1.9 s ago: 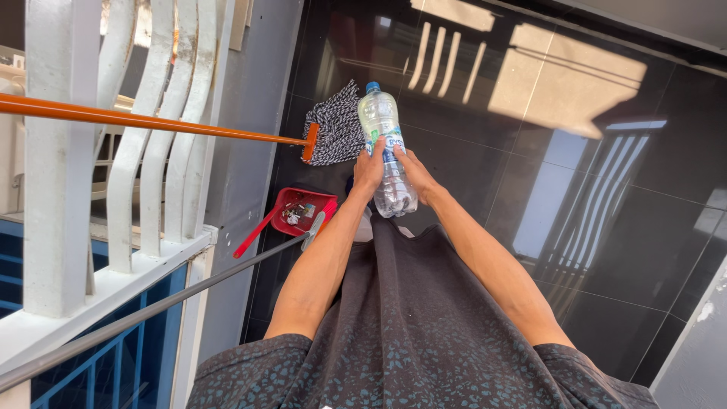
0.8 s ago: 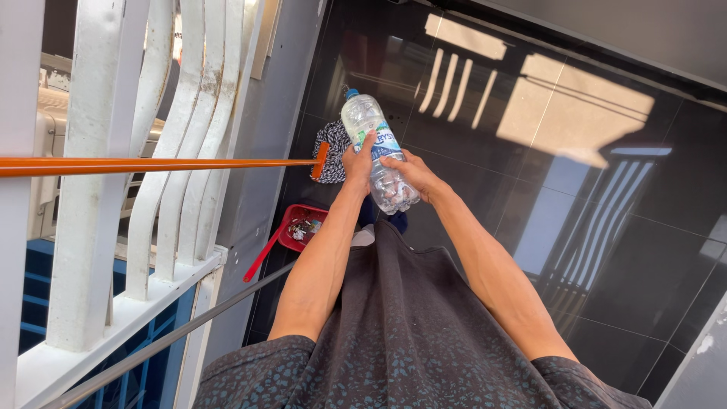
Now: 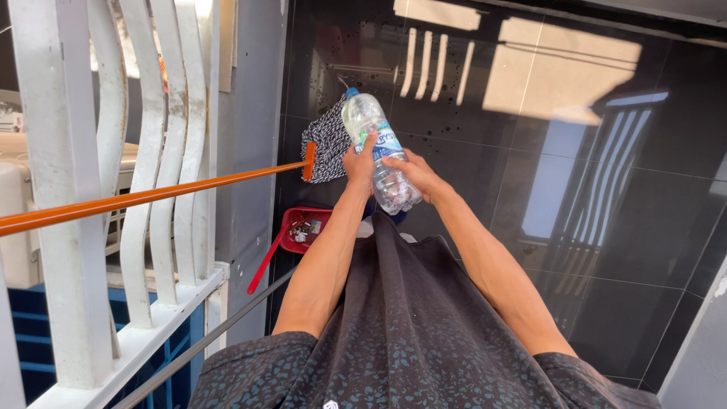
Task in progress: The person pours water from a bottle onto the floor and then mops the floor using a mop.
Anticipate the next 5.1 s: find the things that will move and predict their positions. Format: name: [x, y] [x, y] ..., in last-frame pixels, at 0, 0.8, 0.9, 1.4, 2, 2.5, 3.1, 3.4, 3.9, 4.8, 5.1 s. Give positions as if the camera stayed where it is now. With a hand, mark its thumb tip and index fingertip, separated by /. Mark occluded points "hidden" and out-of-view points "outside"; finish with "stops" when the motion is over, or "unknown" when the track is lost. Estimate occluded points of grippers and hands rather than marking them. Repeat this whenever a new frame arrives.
clear plastic water bottle with blue cap: [378, 150] [402, 168] [401, 169] [404, 167] [399, 151] [408, 152] [431, 166] [458, 186] [438, 186] [431, 180] [443, 177]
left hand: [375, 134]/[374, 138] [407, 157]/[398, 161] [405, 155]/[396, 159] [411, 155]/[406, 157] [402, 133]/[398, 138] [411, 134]/[405, 137] [443, 155]/[428, 148] [470, 190]/[452, 158] [445, 183]/[429, 166] [409, 166]/[422, 180] [413, 167]/[419, 180]
right hand: [385, 159]/[388, 152] [411, 180]/[408, 179] [409, 179]/[406, 178] [413, 175]/[407, 176] [424, 199]/[413, 206] [444, 198]/[432, 203] [457, 197]/[435, 202] [487, 202]/[451, 197] [446, 188]/[442, 184] [438, 186]/[434, 189] [445, 184]/[447, 184]

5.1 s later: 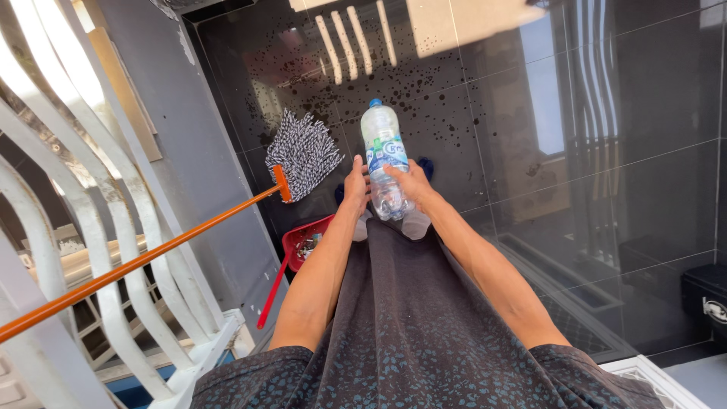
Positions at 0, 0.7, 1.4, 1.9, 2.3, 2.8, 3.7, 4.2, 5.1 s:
clear plastic water bottle with blue cap: [385, 159] [370, 171] [339, 190] [341, 191] [371, 168] [446, 112] [476, 88] [593, 75] [682, 41]
string mop with orange handle: [184, 237] [184, 237] [158, 269] [225, 182] [255, 150] [300, 147] [383, 115] [420, 64] [554, 25]
left hand: [357, 158]/[373, 167] [283, 201]/[289, 202] [168, 242]/[170, 256] [247, 185]/[249, 187] [269, 148]/[265, 152] [337, 138]/[338, 142] [403, 88]/[403, 105] [437, 43]/[437, 67] [553, 6]/[556, 28]
right hand: [387, 167]/[394, 164] [372, 178]/[378, 175] [342, 194]/[340, 199] [344, 193]/[343, 198] [373, 170]/[373, 172] [445, 119]/[450, 116] [482, 96]/[479, 93] [593, 76]/[591, 82] [686, 45]/[679, 49]

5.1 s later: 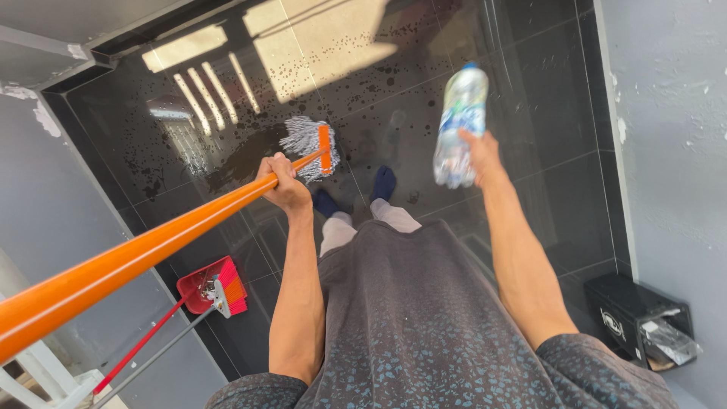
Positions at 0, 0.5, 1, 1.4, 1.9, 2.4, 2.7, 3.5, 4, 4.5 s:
clear plastic water bottle with blue cap: [461, 125] [496, 162] [341, 202] [299, 258] [414, 209] [345, 235] [276, 299] [216, 327] [180, 291] [78, 358]
string mop with orange handle: [257, 189] [244, 208] [174, 244] [107, 271] [133, 258] [163, 269] [110, 330] outside outside outside
left hand: [275, 155]/[284, 173] [265, 171]/[274, 189] [154, 235]/[172, 246] [54, 305]/[74, 313] [75, 292]/[95, 304] [97, 309]/[115, 321] [51, 387]/[72, 391] outside outside outside
right hand: [461, 132]/[465, 129] [492, 160]/[498, 167] [342, 211]/[354, 203] [300, 265]/[311, 249] [410, 212]/[422, 213] [346, 242]/[351, 237] [279, 301]/[286, 284] [216, 337]/[227, 318] [196, 326]/[205, 290] [110, 379]/[78, 339]

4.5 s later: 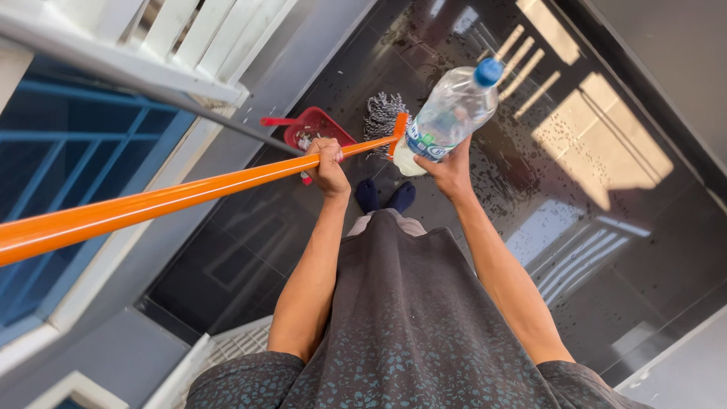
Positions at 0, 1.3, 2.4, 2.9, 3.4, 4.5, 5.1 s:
clear plastic water bottle with blue cap: [443, 123] outside outside outside outside outside hidden
string mop with orange handle: [304, 162] [210, 136] [219, 153] [226, 154] [221, 151] [419, 166] [482, 128]
left hand: [331, 146]/[333, 152] [260, 126]/[255, 140] [244, 135]/[243, 154] [245, 134]/[249, 155] [241, 126]/[239, 147] [400, 159]/[400, 138] [453, 147]/[458, 119]
right hand: [418, 156]/[460, 117] outside outside unknown

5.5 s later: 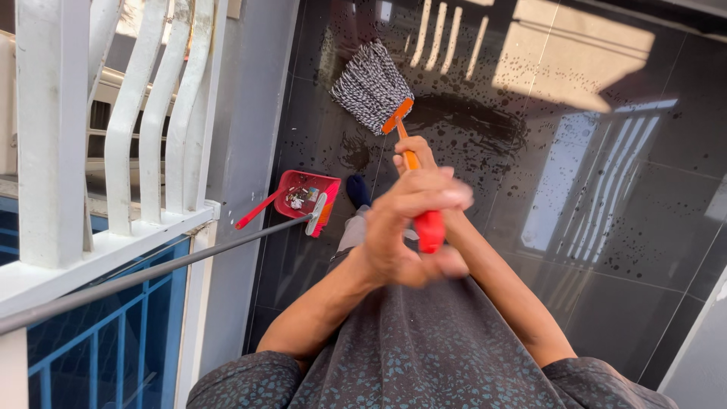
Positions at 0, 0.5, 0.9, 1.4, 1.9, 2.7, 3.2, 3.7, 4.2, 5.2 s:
string mop with orange handle: [409, 157] [374, 163] [337, 131] [347, 119] [414, 99] [458, 131] [501, 105] [508, 86] [528, 75] [452, 43]
left hand: [474, 285]/[453, 196] [351, 300]/[318, 308] [326, 375]/[296, 350] [371, 160]/[357, 176] [453, 120]/[434, 118] [480, 142]/[472, 133] [483, 123]/[463, 114] [497, 107]/[477, 87] [541, 128]/[536, 107] [470, 58]/[456, 74]
right hand: [400, 159]/[401, 149] [372, 160]/[378, 148] [343, 114]/[346, 101] [396, 136]/[383, 104] [458, 169]/[461, 180] outside [711, 82]/[698, 122] [690, 131]/[680, 158] [686, 157]/[660, 176] [569, 31]/[558, 66]

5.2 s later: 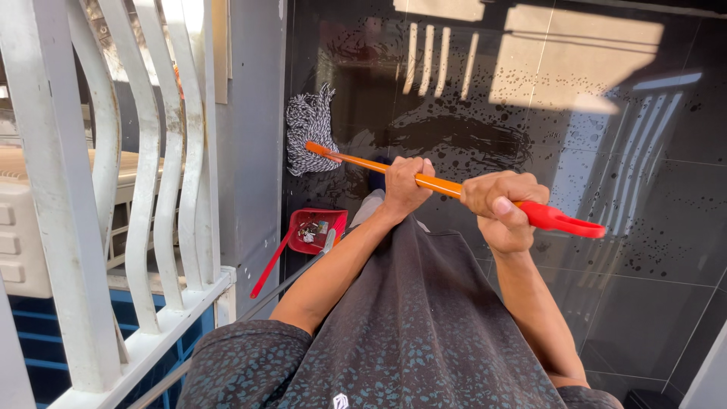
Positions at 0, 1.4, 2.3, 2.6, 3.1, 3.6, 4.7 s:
string mop with orange handle: [403, 175] [432, 147] [431, 139] [441, 149] [430, 124] [444, 151] [434, 143]
left hand: [433, 162]/[421, 180] [468, 176]/[451, 176] [456, 170]/[441, 170] [463, 182]/[449, 180] [437, 138]/[429, 134] [452, 172]/[447, 168] [470, 200]/[444, 193]
right hand: [501, 203]/[503, 218] [556, 215]/[538, 236] [501, 229]/[484, 244] [512, 246]/[491, 260] [493, 195]/[475, 217] [522, 254]/[497, 266] [518, 283]/[503, 289]

